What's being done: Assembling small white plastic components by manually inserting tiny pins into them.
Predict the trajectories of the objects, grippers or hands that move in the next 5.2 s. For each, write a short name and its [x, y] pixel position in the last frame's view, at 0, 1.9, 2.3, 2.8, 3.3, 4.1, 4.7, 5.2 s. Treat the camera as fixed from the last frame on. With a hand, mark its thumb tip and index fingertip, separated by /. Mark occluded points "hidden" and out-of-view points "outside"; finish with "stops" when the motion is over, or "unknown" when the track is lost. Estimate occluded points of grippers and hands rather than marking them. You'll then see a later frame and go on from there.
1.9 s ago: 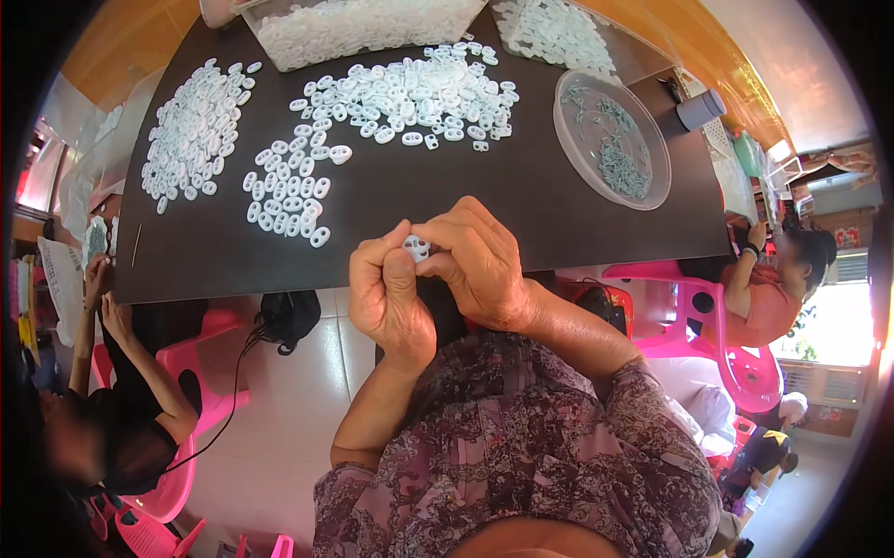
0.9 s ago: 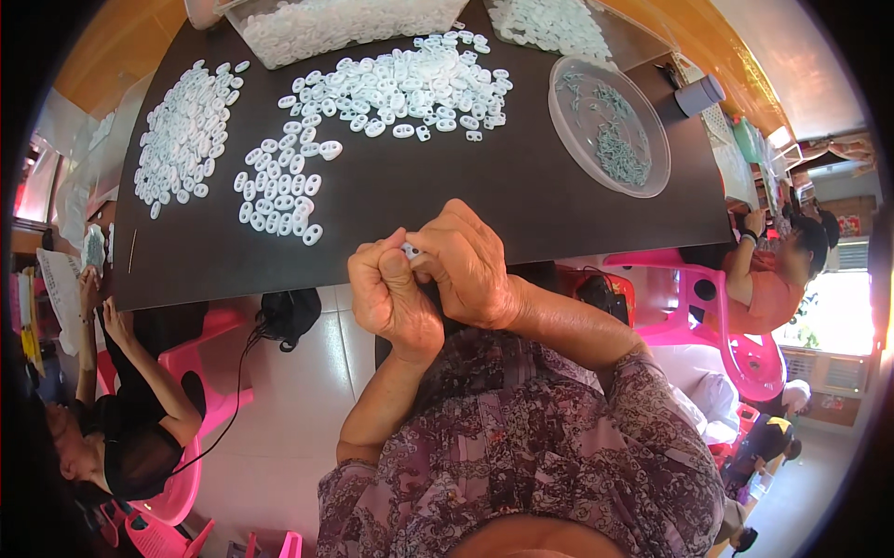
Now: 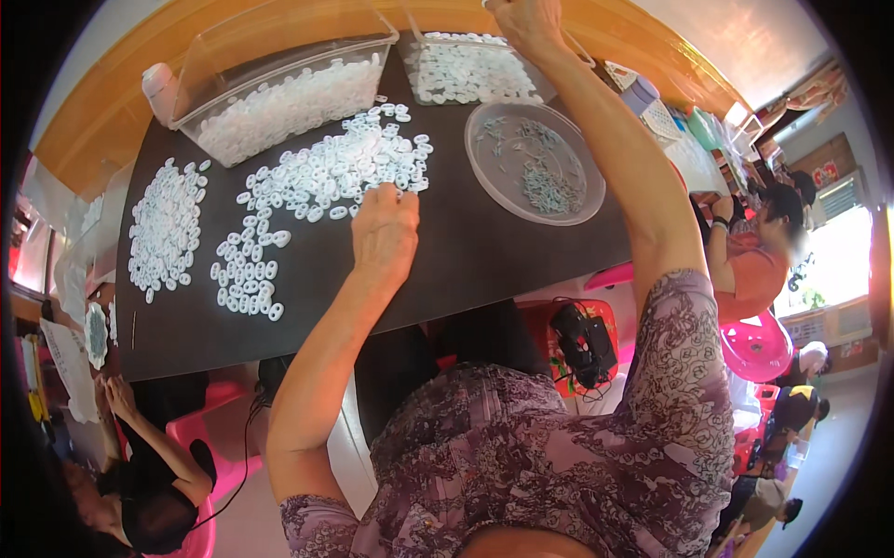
tiny metal pin: hidden hidden hidden hidden [405, 277] [393, 284] [384, 282] [382, 280]
left hand: [405, 216]/[406, 211] [398, 236]/[389, 230] [404, 235]/[395, 227] [404, 253]/[394, 247] [393, 282]/[393, 275] [386, 292]/[387, 289] [380, 290]/[382, 288] [376, 289]/[379, 287]
right hand: outside [512, 179]/[516, 179] [520, 187]/[522, 180] [457, 250]/[449, 244] [414, 276]/[410, 257] [403, 287]/[395, 267] [395, 284]/[389, 272] [390, 278]/[389, 276]

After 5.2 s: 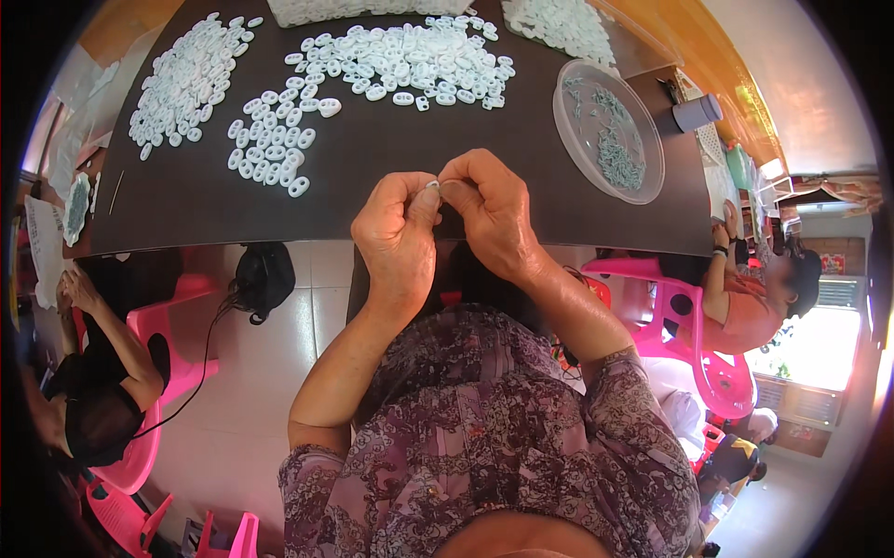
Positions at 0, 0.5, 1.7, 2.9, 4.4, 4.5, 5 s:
small white plastic insert: [433, 184] [390, 168] [415, 172] [414, 175] [428, 182] [427, 184] [457, 191]
white oval two-hole plastic shell: [404, 98] [404, 98] [440, 154] [428, 161] [434, 174] [435, 174] [467, 184]
tiny metal pin: [441, 183] [402, 166] [425, 166] [421, 171] hidden hidden hidden
left hand: [435, 189]/[437, 188] [389, 171]/[392, 166] [418, 175]/[419, 160] [420, 180]/[415, 160] [431, 184]/[430, 159] [431, 185]/[430, 161] [450, 191]/[452, 168]
right hand: [448, 184]/[448, 182] [433, 111]/[429, 102] [451, 155]/[441, 141] [440, 166]/[433, 150] [450, 176]/[443, 165] [447, 180]/[439, 165] [472, 200]/[469, 171]

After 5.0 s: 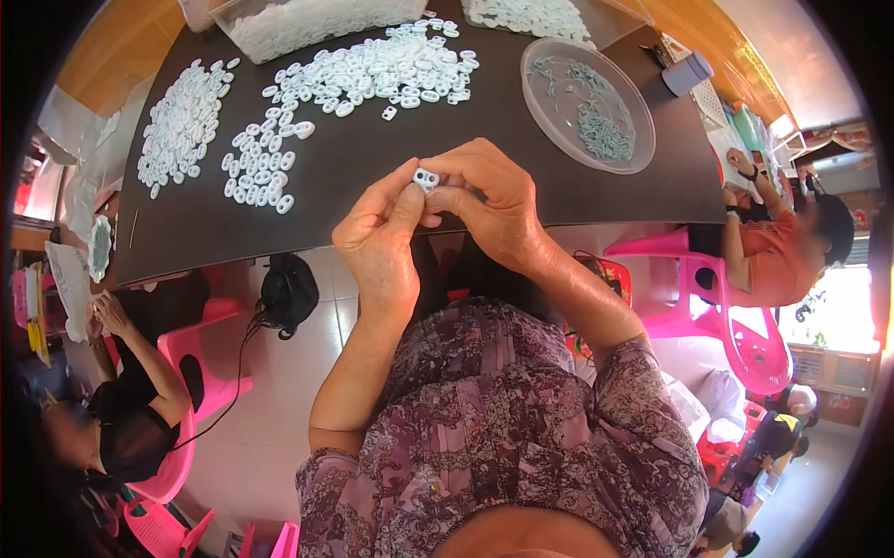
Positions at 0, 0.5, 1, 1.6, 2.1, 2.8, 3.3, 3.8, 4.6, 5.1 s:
small white plastic insert: [422, 186] [463, 201] [477, 228] [461, 241] hidden hidden hidden hidden hidden hidden
white oval two-hole plastic shell: [426, 177] [469, 195] [484, 220] [466, 236] [453, 234] [452, 236] stops
left hand: [414, 186]/[415, 165] [456, 201]/[455, 178] [475, 231]/[472, 204] [466, 247]/[460, 216] [450, 237]/[443, 215] [440, 243]/[440, 223] [439, 238]/[439, 213] [439, 243]/[434, 215] [437, 250]/[436, 226] [439, 242]/[437, 222]
right hand: [440, 192]/[429, 164] [480, 207]/[477, 180] [486, 235]/[498, 217] [478, 235]/[470, 221] [468, 234]/[459, 219] [455, 250]/[459, 223] [453, 248]/[458, 218] [452, 237]/[461, 215] [448, 246]/[458, 226] [445, 231]/[453, 220]

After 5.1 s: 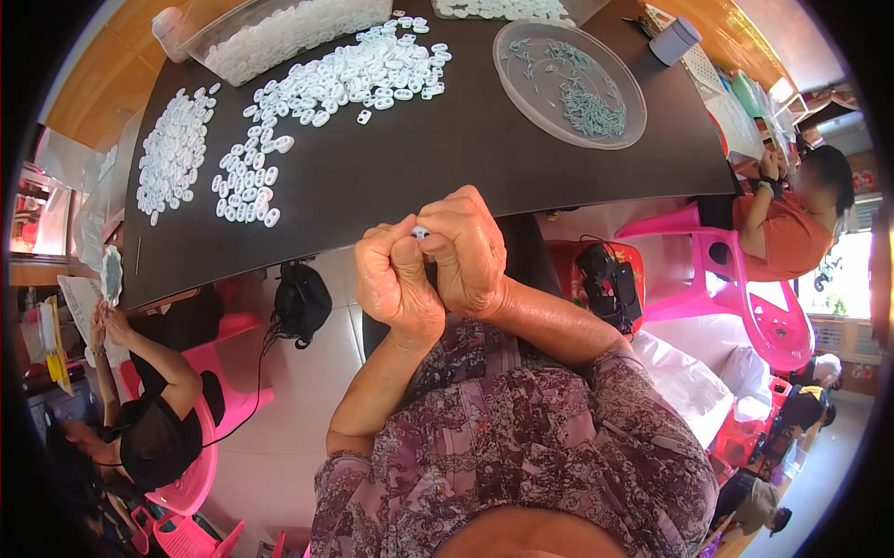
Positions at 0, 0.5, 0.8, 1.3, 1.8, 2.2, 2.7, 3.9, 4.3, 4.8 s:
white oval two-hole plastic shell: [420, 233] [445, 164] [496, 44] hidden hidden hidden hidden hidden hidden hidden
small white plastic insert: [365, 117] [365, 117] [372, 126] [386, 140] [399, 155] [406, 169] [414, 181] [416, 195] [407, 192] [394, 187]
tiny metal pin: hidden hidden hidden hidden hidden hidden [425, 179] [423, 192] [414, 190] [405, 178]
left hand: [412, 243]/[412, 223] [361, 143]/[361, 130] [368, 124]/[360, 120] [350, 144]/[357, 136] [397, 157]/[398, 155] [407, 170]/[410, 167] [416, 182]/[419, 179] [421, 199]/[420, 195] [412, 197]/[415, 193] [400, 190]/[404, 187]
right hand: [419, 232]/[426, 219] [455, 167]/[455, 156] [511, 44]/[511, 36] outside [536, 95]/[542, 98] [535, 91]/[544, 92] [443, 180]/[437, 172] [431, 193]/[432, 182] [423, 191]/[422, 182] [408, 179]/[411, 176]

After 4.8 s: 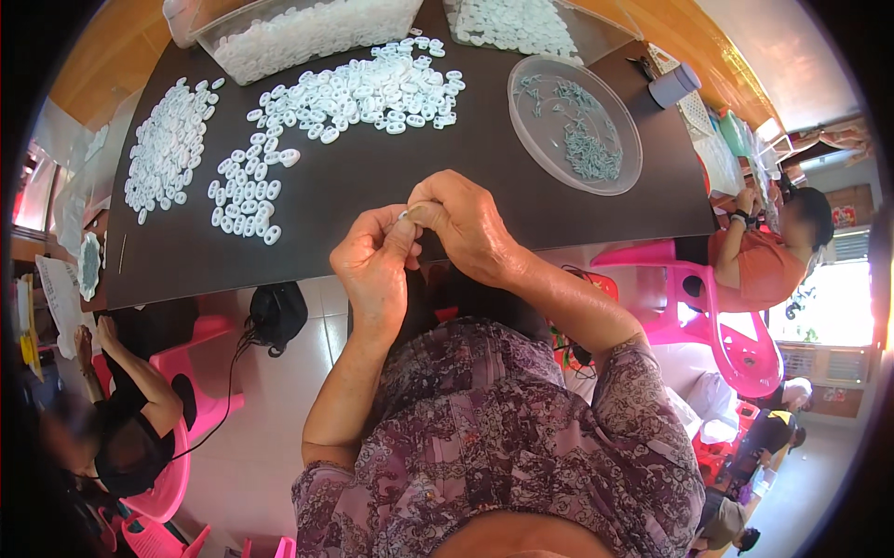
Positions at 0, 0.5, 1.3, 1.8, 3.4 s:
small white plastic insert: [405, 215] [395, 200] [393, 201] [401, 204] [413, 218]
white oval two-hole plastic shell: hidden [398, 125] [419, 163] [429, 188] [421, 206]
left hand: [409, 218]/[413, 215] [396, 202]/[399, 196] [393, 203]/[396, 196] [400, 206]/[402, 201] [417, 219]/[419, 213]
right hand: [419, 208]/[421, 205] [415, 127]/[412, 125] [424, 166]/[419, 155] [433, 190]/[423, 184] [436, 204]/[425, 195]

